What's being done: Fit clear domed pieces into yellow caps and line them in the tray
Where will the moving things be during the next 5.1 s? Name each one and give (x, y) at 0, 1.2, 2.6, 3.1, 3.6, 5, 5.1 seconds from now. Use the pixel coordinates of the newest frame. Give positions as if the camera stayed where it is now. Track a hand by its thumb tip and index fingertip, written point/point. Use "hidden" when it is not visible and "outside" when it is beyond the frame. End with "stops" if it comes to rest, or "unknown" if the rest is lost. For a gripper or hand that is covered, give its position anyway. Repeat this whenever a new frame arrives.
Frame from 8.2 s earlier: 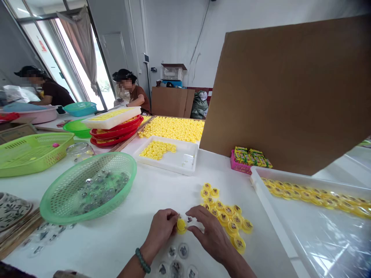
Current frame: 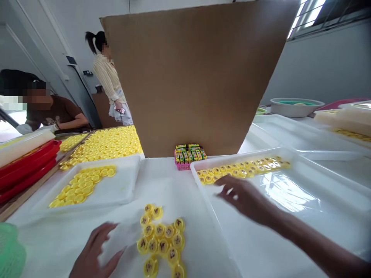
yellow cap with clear dome: (145, 220) (150, 206) (224, 188) (219, 184) (215, 192) hidden hidden
yellow cap with clear dome: (157, 212) (157, 211) (227, 190) (221, 184) (229, 191) hidden hidden
yellow cap with clear dome: hidden hidden hidden hidden (153, 271) outside outside
left hand: (119, 247)/(116, 227) (144, 214)/(153, 198) (222, 189)/(221, 187) (217, 182)/(216, 182) (153, 260)/(159, 210) outside outside
right hand: (221, 193)/(217, 187) (161, 213)/(152, 201) (225, 196)/(222, 188) (219, 191)/(219, 181) (195, 261)/(193, 237) outside outside

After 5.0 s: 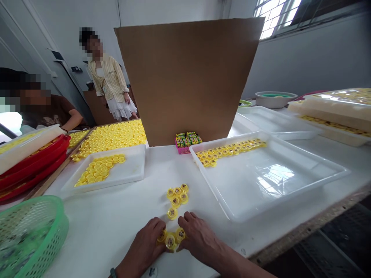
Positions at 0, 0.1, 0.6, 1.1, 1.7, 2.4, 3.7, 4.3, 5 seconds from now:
yellow cap with clear dome: (161, 237) (161, 238) (156, 232) (201, 178) (228, 174) (222, 178) (233, 154) hidden hidden
yellow cap with clear dome: (180, 234) (180, 236) (185, 234) (229, 163) (224, 157) (230, 156) hidden hidden hidden
left hand: (165, 242)/(167, 235) (166, 244)/(167, 235) (159, 236)/(160, 226) (207, 183)/(203, 175) (228, 180)/(228, 173) (215, 171)/(214, 169) (209, 159)/(210, 154) (179, 205)/(171, 185) (174, 200)/(175, 193)
right hand: (182, 242)/(180, 231) (183, 245)/(179, 235) (181, 246)/(183, 233) (228, 169)/(226, 162) (227, 162)/(220, 156) (222, 179)/(219, 177) (230, 156)/(228, 153) (188, 207)/(179, 185) (182, 205)/(177, 190)

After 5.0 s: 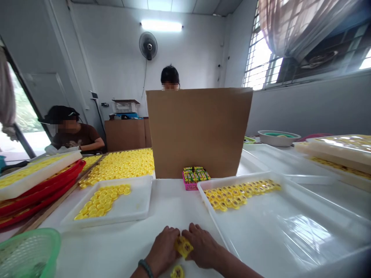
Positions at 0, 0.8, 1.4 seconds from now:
yellow cap with clear dome: (179, 244) (174, 235) (243, 225)
yellow cap with clear dome: (187, 248) (203, 238) (257, 205)
left hand: (179, 252)/(181, 241) (173, 238)/(176, 228) (244, 236)/(244, 225)
right hand: (188, 261)/(183, 238) (201, 252)/(202, 238) (259, 212)/(254, 203)

